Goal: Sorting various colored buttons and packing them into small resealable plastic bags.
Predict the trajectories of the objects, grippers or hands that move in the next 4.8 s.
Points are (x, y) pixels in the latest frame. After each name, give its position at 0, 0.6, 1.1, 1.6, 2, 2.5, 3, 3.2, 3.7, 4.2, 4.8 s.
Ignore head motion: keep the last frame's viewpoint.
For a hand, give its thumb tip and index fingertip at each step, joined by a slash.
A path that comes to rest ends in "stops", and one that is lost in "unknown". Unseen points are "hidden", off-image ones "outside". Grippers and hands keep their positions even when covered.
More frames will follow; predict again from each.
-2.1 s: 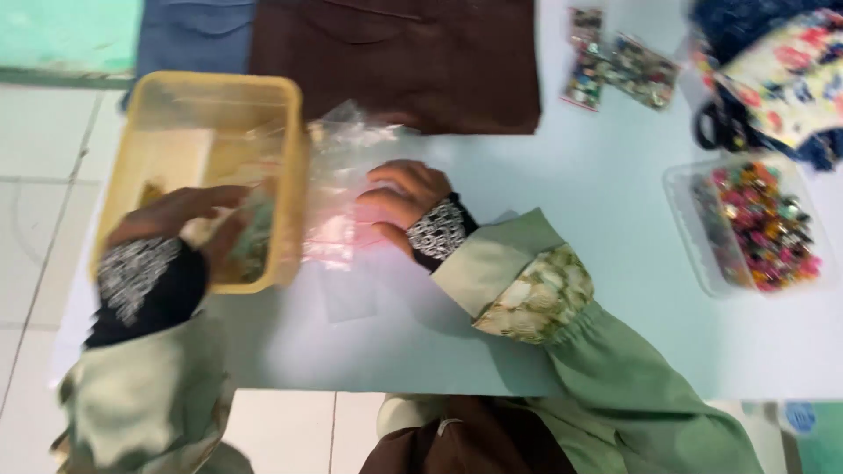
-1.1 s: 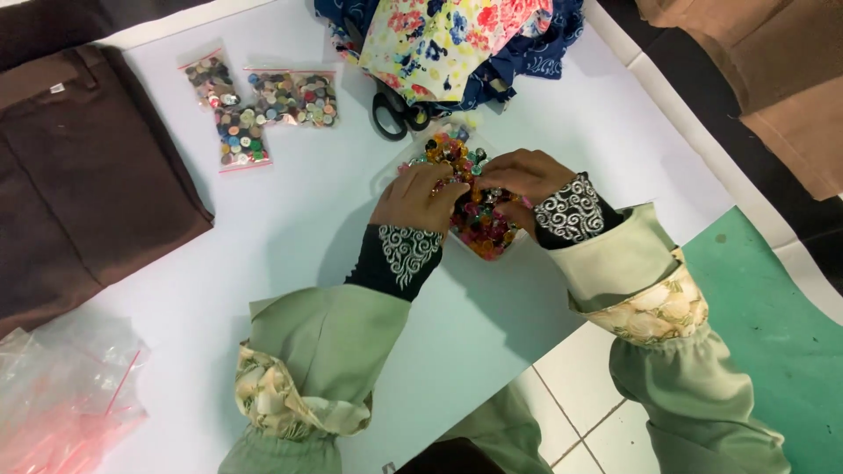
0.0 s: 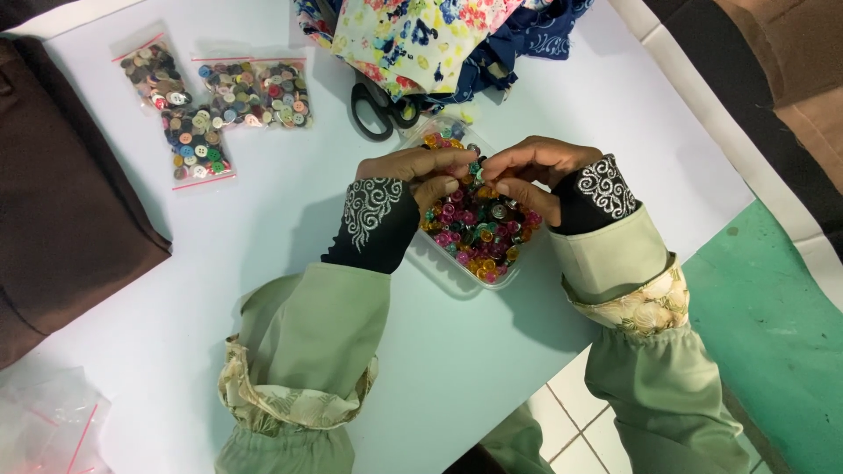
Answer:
bunch of pink buttons: hidden hidden hidden hidden (322, 309) (285, 323) (272, 337) (263, 349) stops
orange button: hidden hidden hidden hidden hidden (220, 345) (271, 335) (293, 331) hidden hidden hidden
left hand: (463, 177)/(468, 156) (431, 155)/(434, 156) (425, 206)/(435, 204) (409, 220)/(413, 199) (244, 310)/(246, 291) (248, 343)/(233, 308) (247, 334)/(241, 294) (242, 344)/(222, 306) (447, 230)/(441, 200) (513, 208)/(494, 217) (503, 227)/(504, 208)
right hand: (490, 179)/(488, 158) (452, 221)/(436, 210) (459, 218)/(444, 207) (461, 232)/(460, 195) (318, 313)/(298, 310) (297, 309)/(277, 312) (285, 323)/(265, 312) (298, 329)/(276, 315) (498, 216)/(487, 204) (524, 225)/(519, 201) (508, 228)/(506, 213)

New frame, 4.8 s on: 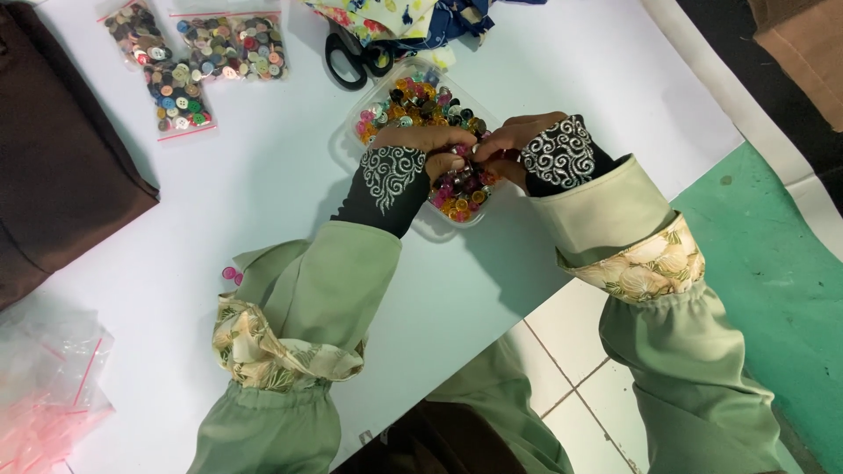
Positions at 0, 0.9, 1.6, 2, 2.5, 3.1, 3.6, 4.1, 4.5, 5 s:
bunch of pink buttons: (232, 275) (232, 275) (232, 275) (232, 275) (232, 275) (232, 275) (232, 275) (232, 275) (232, 275) (252, 264)
left hand: (465, 153)/(469, 138) (457, 140)/(445, 103) (468, 149)/(442, 124) (459, 157)/(449, 143) (443, 160)/(451, 151) (447, 130)/(455, 109) (436, 128)/(441, 101) (416, 109)/(418, 89) (220, 217)/(211, 198) (208, 261)/(224, 244)
right hand: (478, 163)/(476, 147) (488, 154)/(478, 140) (458, 154)/(446, 146) (489, 137)/(477, 123) (447, 158)/(460, 165) (475, 134)/(470, 125) (481, 134)/(468, 123) (452, 113)/(444, 106) (307, 205)/(301, 187) (288, 232)/(272, 239)

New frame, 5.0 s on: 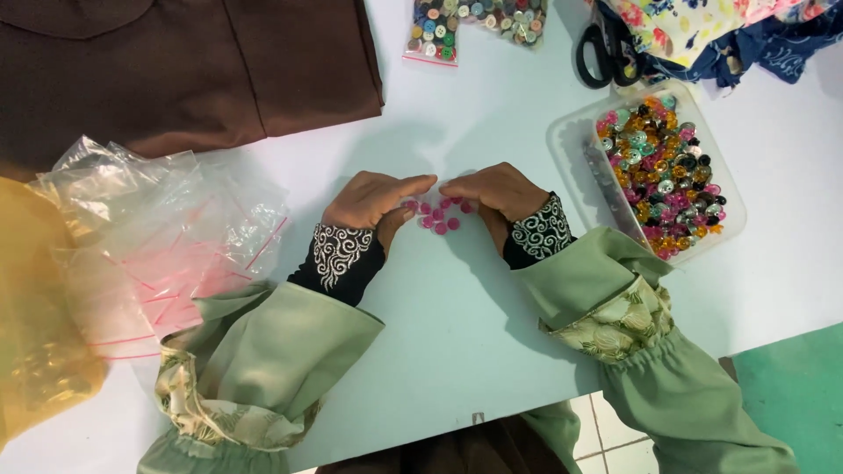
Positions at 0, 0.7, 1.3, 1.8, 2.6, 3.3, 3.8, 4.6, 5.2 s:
bunch of pink buttons: (439, 215) (442, 213) (442, 213) (442, 213) (442, 213) (442, 213) (442, 213) (427, 210) (419, 213)
left hand: (411, 195)/(423, 185) (408, 202)/(425, 171) (412, 203)/(421, 169) (612, 158)/(623, 145) (644, 159)/(608, 157) (541, 153)/(559, 145) (413, 213)/(411, 176) (403, 201)/(403, 166) (397, 197)/(400, 166)
right hand: (458, 196)/(444, 197) (454, 200)/(441, 185) (486, 198)/(474, 187) (729, 218)/(717, 207) (676, 200)/(678, 188) (603, 227)/(601, 211) (457, 189)/(452, 176) (450, 200)/(442, 181) (440, 211)/(436, 196)

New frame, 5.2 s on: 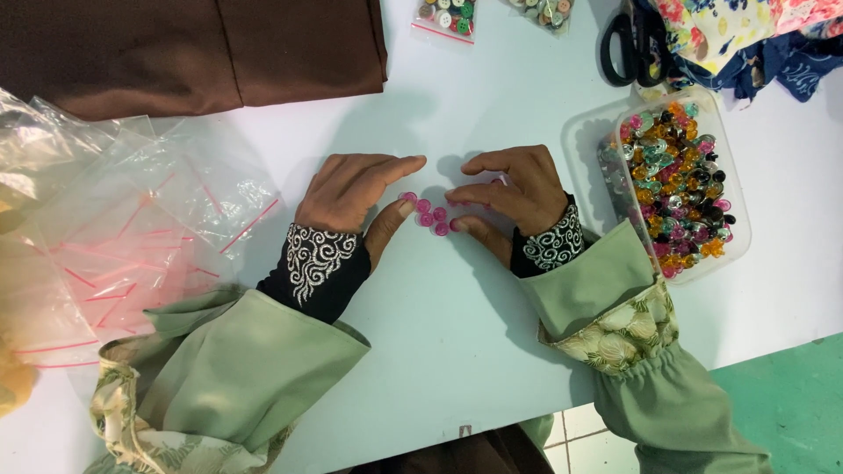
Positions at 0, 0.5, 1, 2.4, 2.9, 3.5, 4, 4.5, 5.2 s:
small clear zip bag: hidden hidden hidden hidden hidden (104, 405) (96, 423) (88, 441) (365, 272)
bunch of pink buttons: (433, 215) (435, 209) (430, 203) (463, 200) stops
left hand: (413, 196)/(421, 161) (409, 195)/(419, 160) (392, 186)/(417, 159) (566, 269)/(574, 222) (720, 279)/(694, 273) (643, 318)/(659, 308) (118, 461)/(89, 444) (59, 461)/(38, 461) (347, 258)/(344, 238)
right hand: (457, 214)/(453, 196) (446, 221)/(445, 202) (423, 239)/(414, 211) (630, 214)/(634, 206) (747, 199)/(772, 171) (713, 190)/(740, 157) (290, 391)/(256, 366) (162, 397)/(157, 400) (385, 313)/(377, 291)

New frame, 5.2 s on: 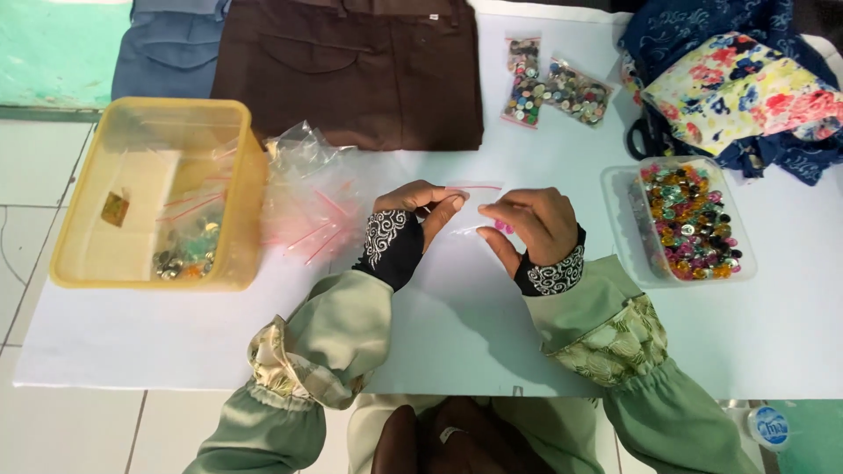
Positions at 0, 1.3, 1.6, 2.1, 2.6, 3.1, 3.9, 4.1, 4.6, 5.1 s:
small clear zip bag: (472, 209) (479, 220) (477, 220) (473, 220) (471, 209) (463, 211) (464, 218) (457, 208) stops
left hand: (462, 202)/(460, 196) (467, 210)/(470, 199) (468, 230)/(466, 209) (475, 238)/(462, 207) (488, 224)/(481, 180) (481, 227)/(473, 190) (476, 216)/(479, 192) (474, 215)/(471, 182) (472, 212)/(463, 181) (478, 220)/(468, 188)
right hand: (482, 227)/(481, 208) (499, 200)/(494, 194) (505, 201)/(497, 195) (491, 224)/(488, 211) (487, 224)/(480, 217) (479, 234)/(478, 212) (472, 232)/(464, 224) (498, 212)/(486, 196) (536, 222)/(525, 199) (533, 213)/(527, 205)

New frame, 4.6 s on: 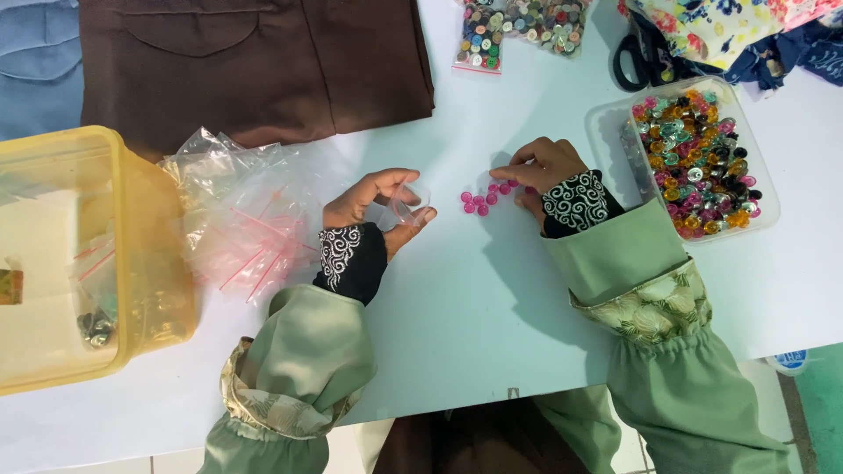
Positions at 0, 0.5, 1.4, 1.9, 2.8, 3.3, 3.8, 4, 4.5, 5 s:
small clear zip bag: (400, 209) (407, 215) (441, 244) (433, 232) (440, 244) (440, 235) (427, 234) (422, 232) (426, 246) (435, 247)
bunch of pink buttons: (486, 196) (483, 198) (488, 187) (488, 187) (488, 187) (479, 184) (475, 204) (473, 206) (472, 207) (461, 203)
left hand: (431, 215)/(413, 178) (439, 224)/(421, 186) (464, 257)/(461, 214) (451, 247)/(456, 211) (470, 254)/(461, 207) (463, 248)/(461, 201) (439, 253)/(440, 201) (432, 251)/(436, 198) (440, 262)/(442, 212) (458, 254)/(462, 218)
right hand: (514, 197)/(498, 173) (509, 188)/(501, 180) (462, 238)/(455, 232) (488, 194)/(480, 173) (482, 211)/(472, 199) (488, 196)/(480, 184) (476, 220)/(473, 198) (476, 217)/(473, 201) (470, 223)/(468, 204) (462, 243)/(459, 233)

